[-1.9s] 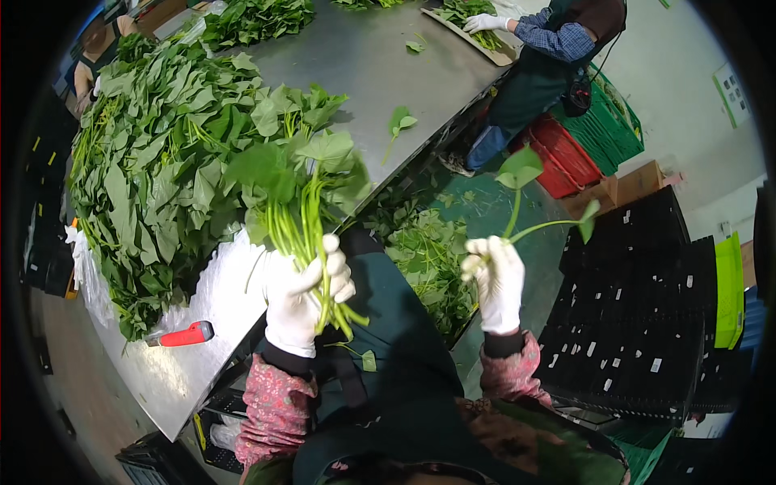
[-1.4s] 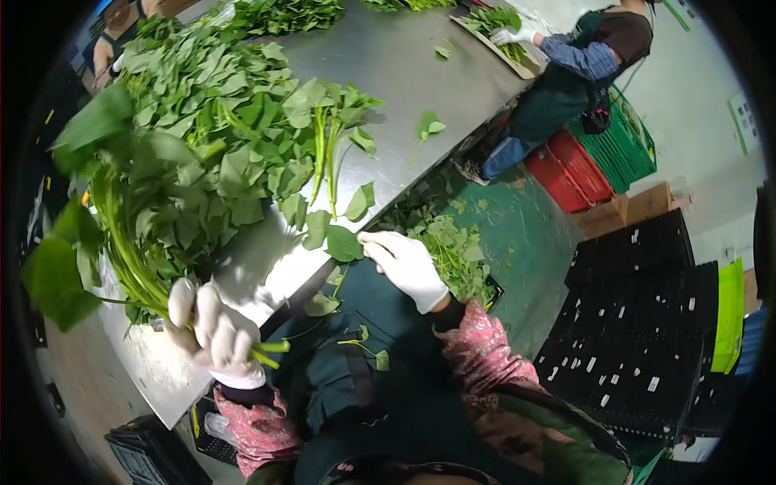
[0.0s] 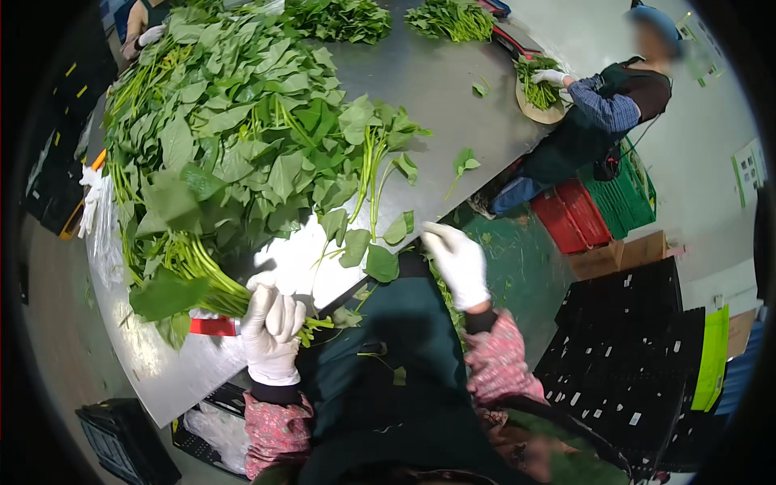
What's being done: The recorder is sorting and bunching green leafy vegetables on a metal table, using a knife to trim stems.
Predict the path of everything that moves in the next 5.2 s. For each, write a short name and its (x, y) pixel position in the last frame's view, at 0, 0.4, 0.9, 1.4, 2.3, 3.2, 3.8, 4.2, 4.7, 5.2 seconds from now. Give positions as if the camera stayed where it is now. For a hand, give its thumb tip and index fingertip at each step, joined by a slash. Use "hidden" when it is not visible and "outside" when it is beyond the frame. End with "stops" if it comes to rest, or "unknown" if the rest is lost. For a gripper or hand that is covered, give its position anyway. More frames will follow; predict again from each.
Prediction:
bunch of leafy green stems: (206, 273) (249, 268) (279, 243) (217, 266) (286, 247) (101, 387) (121, 374) (102, 264) (95, 273) (63, 220)
loose handful of leafy greens: hidden hidden hidden hidden hidden (130, 190) (130, 190) (125, 198) (119, 270) (132, 253)
leafy green stem: (382, 170) (401, 167) hidden hidden hidden hidden hidden hidden hidden hidden
leafy green stem: (366, 155) (366, 155) (366, 155) (367, 150) (355, 210) hidden hidden hidden hidden hidden
left hand: (255, 287)/(268, 276) (307, 273)/(316, 262) (337, 269)/(339, 263) (270, 281)/(273, 273) (337, 278)/(340, 270) (119, 369)/(132, 368) (128, 354)/(129, 343) (129, 253)/(133, 250) (122, 270)/(132, 253) (126, 263)/(130, 250)
right hand: (428, 238)/(433, 226) (397, 221)/(396, 221) (436, 266)/(428, 269) (351, 204)/(368, 211) (383, 311)/(380, 315) (348, 257)/(356, 249) (315, 202)/(305, 179) (149, 219)/(148, 179) (132, 282)/(154, 247) (166, 323)/(159, 267)

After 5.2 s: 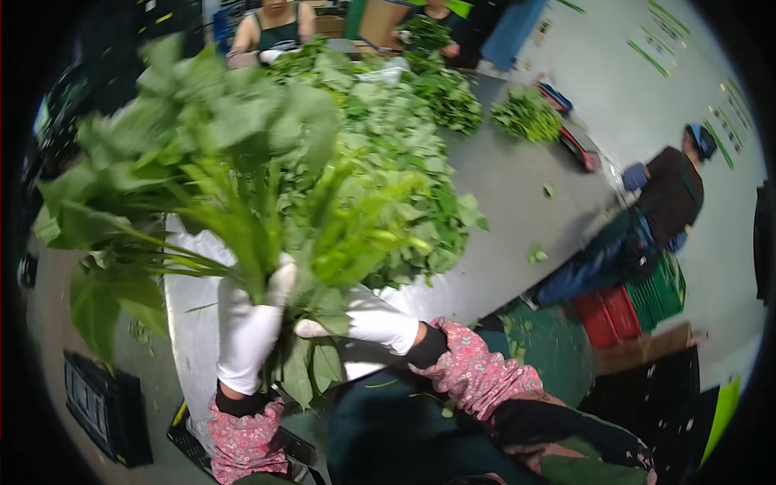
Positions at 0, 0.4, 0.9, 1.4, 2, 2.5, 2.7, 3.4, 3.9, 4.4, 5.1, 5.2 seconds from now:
bunch of leafy green stems: (212, 194) (594, 292) (479, 161) (409, 268) (427, 284) (448, 278) (452, 278) (446, 275) (446, 284) (437, 283) (436, 289) (434, 291)
loose handful of leafy greens: (339, 261) (476, 272) (566, 256) stops
leafy green stem: hidden hidden hidden (517, 251) (516, 247) (475, 273) (491, 269) hidden hidden hidden hidden hidden
leafy green stem: hidden hidden hidden hidden hidden hidden hidden hidden hidden (520, 255) (528, 266) (536, 261)
left hand: (287, 266)/(285, 255) (531, 322)/(541, 297) (494, 211)/(492, 214) (429, 294)/(435, 290) (460, 298)/(459, 293) (475, 309)/(473, 303) (477, 320)/(476, 311) (462, 294)/(467, 286) (462, 310)/(462, 301) (453, 310)/(456, 303) (456, 316)/(458, 310) (454, 317)/(457, 312)
right hand: (303, 330)/(292, 280) (498, 320)/(491, 303) (472, 293)/(464, 288) (533, 279)/(528, 290) (505, 308)/(510, 302) (479, 329)/(476, 315) (486, 327)/(476, 323) (533, 332)/(527, 334) (523, 300)/(522, 301) (528, 292)/(524, 293) (541, 297)/(538, 297) (550, 296)/(547, 295)

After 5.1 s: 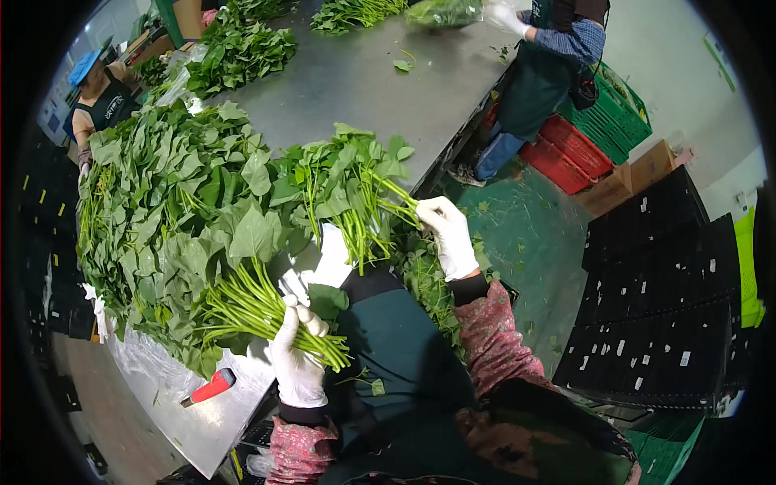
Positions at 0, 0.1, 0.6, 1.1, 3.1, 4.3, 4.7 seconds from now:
bunch of leafy green stems: (246, 297) (245, 300) (251, 301) (226, 323) (292, 324) (181, 367) (204, 345)
leafy green stem: (382, 179) (387, 169) (368, 174) (312, 178) hidden hidden hidden
left hand: (287, 310)/(291, 299) (286, 313)/(290, 302) (293, 312)/(297, 303) (282, 324)/(281, 313) (366, 338)/(352, 321) (213, 346)/(206, 333) (260, 341)/(253, 325)
right hand: (421, 210)/(419, 209) (430, 203)/(428, 202) (381, 220)/(388, 215) (339, 217)/(348, 210) (442, 338)/(449, 337) (405, 292)/(404, 276) (347, 295)/(348, 298)

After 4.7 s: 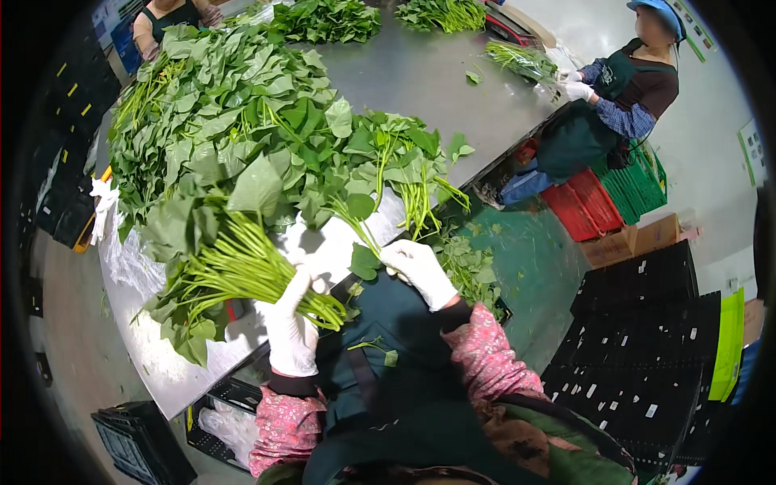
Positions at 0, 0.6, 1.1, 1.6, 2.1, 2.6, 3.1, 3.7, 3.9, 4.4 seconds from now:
bunch of leafy green stems: (236, 261) (291, 253) (286, 251) (310, 247) (333, 203) (310, 205) (295, 225) (264, 231) (262, 233) (285, 240)
leafy green stem: (354, 221) (370, 225) hidden hidden hidden hidden hidden hidden hidden hidden
left hand: (304, 271)/(297, 255) (361, 279)/(346, 260) (347, 265)/(335, 249) (356, 272)/(356, 249) (384, 225)/(381, 217) (361, 246)/(352, 223) (354, 241)/(338, 224) (314, 242)/(306, 219) (314, 249)/(307, 221) (335, 270)/(332, 253)
right hand: (391, 255)/(387, 259) (384, 288)/(383, 281) (440, 254)/(441, 246) (437, 235)/(433, 232) (403, 267)/(403, 256) (387, 193)/(383, 179) (412, 237)/(398, 223) (457, 255)/(457, 257) (378, 210)/(396, 175) (442, 167)/(439, 146)

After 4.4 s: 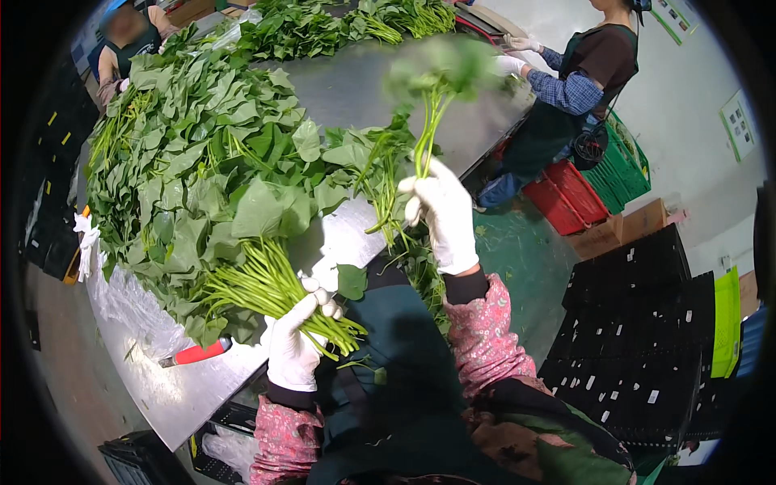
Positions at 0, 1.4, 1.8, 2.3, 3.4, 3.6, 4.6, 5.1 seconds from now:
bunch of leafy green stems: (261, 273) (242, 261) (237, 269) (260, 260) (264, 271) (292, 260) (305, 270) (317, 264)
small cluster of leafy stems: hidden hidden hidden (388, 199) (371, 186) (332, 229) hidden hidden
left hand: (313, 299)/(309, 282) (305, 273)/(290, 246) (301, 294)/(290, 271) (317, 287)/(313, 257) (329, 290)/(317, 271) (348, 287)/(338, 272) (364, 287)/(349, 271) (375, 288)/(360, 275)
right hand: (414, 185)/(411, 162) (433, 263)/(411, 267) (370, 181)/(355, 183) (405, 253)/(397, 253) (406, 257)/(410, 275) (384, 292)/(388, 308) (440, 294)/(431, 292) (391, 315)/(390, 291)

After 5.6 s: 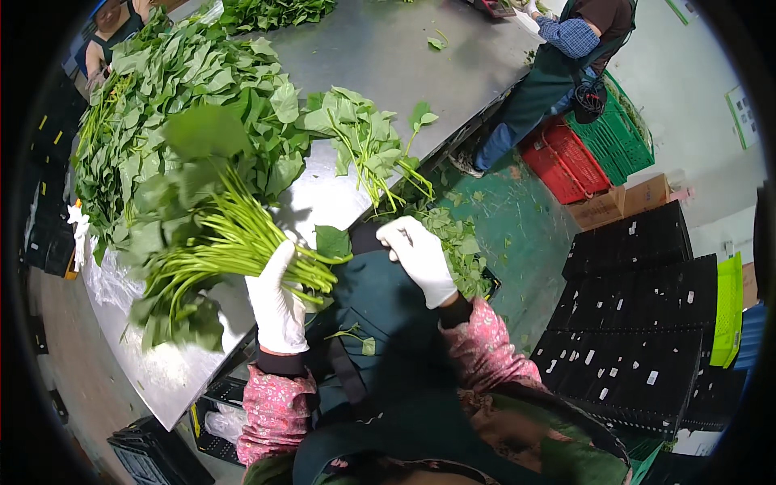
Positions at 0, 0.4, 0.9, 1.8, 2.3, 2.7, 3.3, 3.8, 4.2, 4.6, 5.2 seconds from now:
bunch of leafy green stems: (224, 236) (229, 242) (218, 244) (252, 238) (295, 223) (305, 218) (311, 218) (312, 220) (262, 204) (133, 232) (196, 245)
leafy green stem: hidden hidden hidden (374, 153) (364, 174) (367, 175) hidden hidden hidden hidden hidden
leafy green stem: hidden hidden hidden hidden hidden hidden hidden hidden hidden (349, 160) (394, 73)
left hand: (288, 248)/(274, 225) (300, 262)/(290, 236) (286, 262)/(272, 229) (316, 262)/(304, 239) (355, 250)/(350, 238) (358, 247)/(353, 233) (369, 254)/(362, 236) (369, 251)/(359, 239) (308, 223)/(316, 206) (177, 325)/(160, 291) (245, 262)/(245, 229)
right hand: (389, 233)/(386, 236) (372, 182)/(386, 177) (339, 180)/(345, 174) (400, 204)/(398, 210) (373, 265)/(377, 263) (375, 264)/(381, 264) (391, 247)/(381, 245) (422, 248)/(396, 230) (483, 267)/(466, 268) (354, 221)/(355, 213) (376, 119)/(381, 122)

